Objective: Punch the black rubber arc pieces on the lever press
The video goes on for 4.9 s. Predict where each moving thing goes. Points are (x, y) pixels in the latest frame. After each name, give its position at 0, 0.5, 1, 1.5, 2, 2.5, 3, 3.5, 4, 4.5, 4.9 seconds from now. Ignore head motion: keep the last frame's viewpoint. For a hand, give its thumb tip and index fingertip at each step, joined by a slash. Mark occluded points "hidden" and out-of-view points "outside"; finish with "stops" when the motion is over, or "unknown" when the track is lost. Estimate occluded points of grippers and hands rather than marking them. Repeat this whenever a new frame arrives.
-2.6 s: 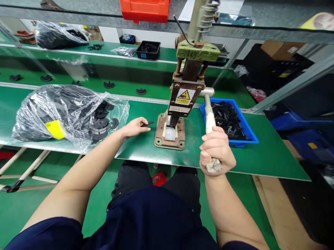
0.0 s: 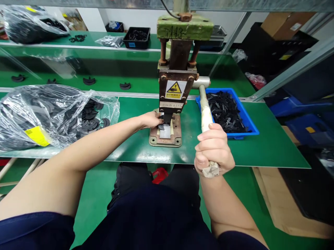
tape-wrapped press lever: (207, 121) (201, 118) (200, 117) (201, 120) (201, 120) (201, 120) (200, 119) (267, 64) stops
black rubber arc piece: (162, 122) (163, 124) (163, 124) (163, 124) (163, 124) (163, 124) (163, 124) (150, 133) (158, 148) (161, 154) (156, 154)
black rubber arc piece: hidden hidden (105, 124) (140, 120) (152, 119) (153, 120) (153, 123) (123, 138) (136, 154) (141, 161) (141, 163)
left hand: (167, 122)/(164, 118) (145, 126)/(147, 123) (113, 123)/(108, 123) (149, 120)/(142, 122) (160, 119)/(155, 122) (161, 121)/(154, 123) (162, 121)/(155, 124) (148, 131)/(140, 135) (158, 145)/(150, 147) (164, 147)/(155, 150) (156, 144)/(149, 143)
right hand: (198, 154)/(199, 155) (195, 152)/(201, 153) (195, 151)/(198, 154) (195, 151)/(199, 155) (196, 153)/(198, 155) (196, 153)/(198, 155) (200, 151)/(202, 151) (169, 134)/(174, 124) (156, 148)/(160, 145) (160, 151)/(165, 150) (162, 154)/(162, 149)

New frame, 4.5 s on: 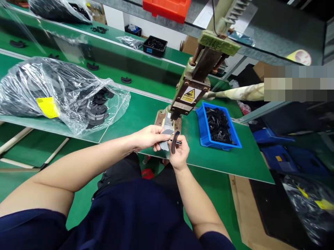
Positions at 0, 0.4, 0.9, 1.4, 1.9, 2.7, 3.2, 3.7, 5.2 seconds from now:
tape-wrapped press lever: (256, 92) (256, 92) (256, 92) (256, 92) (256, 92) (256, 92) (256, 92) (256, 92) (263, 92)
black rubber arc piece: (174, 141) (172, 141) (173, 137) (160, 98) (166, 82) stops
black rubber arc piece: (165, 139) (170, 142) (175, 145) (160, 98) (165, 83) stops
small black clip: hidden hidden hidden hidden hidden hidden (222, 129) (218, 136) (169, 123)
left hand: (175, 137)/(164, 140) (167, 135)/(159, 134) (171, 140)/(162, 137) (156, 98)/(152, 100) (159, 106)/(155, 107) (157, 118)/(153, 118) (156, 118)/(153, 118) (154, 116)/(150, 116) (164, 123)/(167, 123)
right hand: (168, 141)/(171, 142) (169, 145)/(169, 142) (168, 147)/(168, 145) (196, 148)/(195, 145) (218, 133)/(222, 129) (209, 130)/(212, 128) (220, 128)/(223, 127) (223, 135)/(220, 132) (288, 90)/(271, 73)

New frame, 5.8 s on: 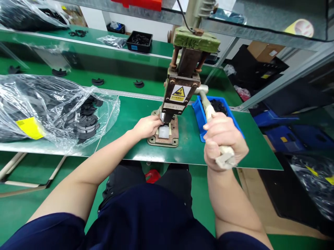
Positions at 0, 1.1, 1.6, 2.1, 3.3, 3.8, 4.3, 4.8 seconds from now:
tape-wrapped press lever: (212, 118) (202, 116) (202, 116) (203, 117) (204, 119) stops
black rubber arc piece: hidden (90, 122) (92, 121) (87, 113) (157, 121) (155, 119) (159, 124) (161, 123)
left hand: (158, 125)/(162, 125) (88, 127)/(91, 120) (92, 127)/(89, 124) (91, 118)/(87, 116) (155, 124)/(150, 124) (159, 119)/(152, 121) (165, 121)/(156, 124) (166, 122)/(162, 124)
right hand: (203, 139)/(207, 144) (193, 145)/(199, 147) (192, 144)/(197, 148) (192, 145)/(197, 148) (195, 148)/(196, 150) (195, 148)/(197, 150) (195, 148)/(197, 149) (198, 148)/(197, 150)

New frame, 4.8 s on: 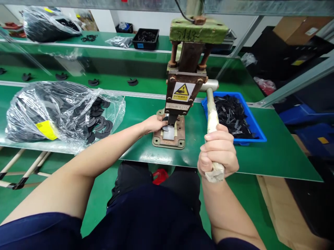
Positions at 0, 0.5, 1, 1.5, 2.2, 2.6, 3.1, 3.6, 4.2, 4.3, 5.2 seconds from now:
tape-wrapped press lever: (213, 122) (212, 119) (210, 119) (211, 120) (210, 119) (211, 119) (210, 119) (243, 111) (297, 65) stops
small black clip: hidden hidden hidden hidden hidden hidden hidden hidden (155, 147) (158, 151) (154, 158)
black rubber arc piece: (165, 124) (165, 125) (165, 125) (165, 125) (165, 125) (165, 125) (165, 125) (166, 124) (153, 145) (155, 149) (154, 156)
black rubber arc piece: hidden hidden (113, 123) (128, 119) (159, 119) (160, 120) (160, 122) (160, 123) (144, 144) (146, 148) (150, 164)
left hand: (171, 122)/(167, 125) (129, 127)/(127, 124) (117, 126)/(114, 124) (136, 122)/(129, 123) (165, 122)/(159, 120) (166, 121)/(161, 122) (167, 123)/(159, 123) (165, 123)/(160, 123) (155, 141)/(149, 142) (158, 145)/(152, 146) (166, 147)/(153, 153)
right hand: (204, 156)/(203, 157) (198, 153)/(205, 155) (199, 153)/(203, 155) (199, 152)/(204, 156) (199, 153)/(203, 156) (201, 154)/(203, 156) (200, 153)/(203, 156) (248, 119)/(268, 100) (160, 146)/(161, 142) (161, 147)/(162, 146) (165, 157)/(163, 155)

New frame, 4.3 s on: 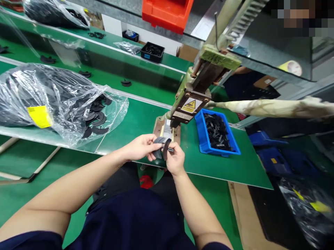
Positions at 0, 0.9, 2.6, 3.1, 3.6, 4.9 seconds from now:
small black clip: (171, 149) (167, 161) (146, 90) stops
black rubber arc piece: (166, 148) (165, 155) (146, 92) stops
black rubber arc piece: (159, 146) (161, 166) (146, 92) stops
left hand: (166, 145)/(156, 146) (170, 148)/(157, 153) (151, 126)/(151, 124) (152, 128)/(151, 127) (155, 136)/(153, 133) (162, 143)/(159, 138)
right hand: (163, 148)/(163, 148) (167, 157)/(165, 156) unknown

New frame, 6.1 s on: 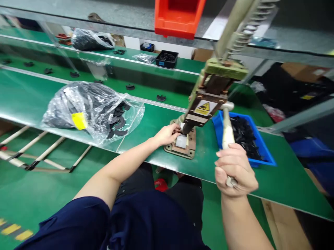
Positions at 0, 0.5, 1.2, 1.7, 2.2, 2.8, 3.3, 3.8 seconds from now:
black rubber arc piece: hidden (123, 129) (144, 128) (154, 143) (154, 146) (163, 136) (177, 129) (178, 135)
left hand: (179, 135)/(180, 130) (121, 133)/(124, 128) (148, 130)/(141, 130) (163, 128)/(155, 132) (157, 150)/(152, 143) (165, 140)/(159, 137) (182, 130)/(176, 129) (185, 133)/(177, 132)

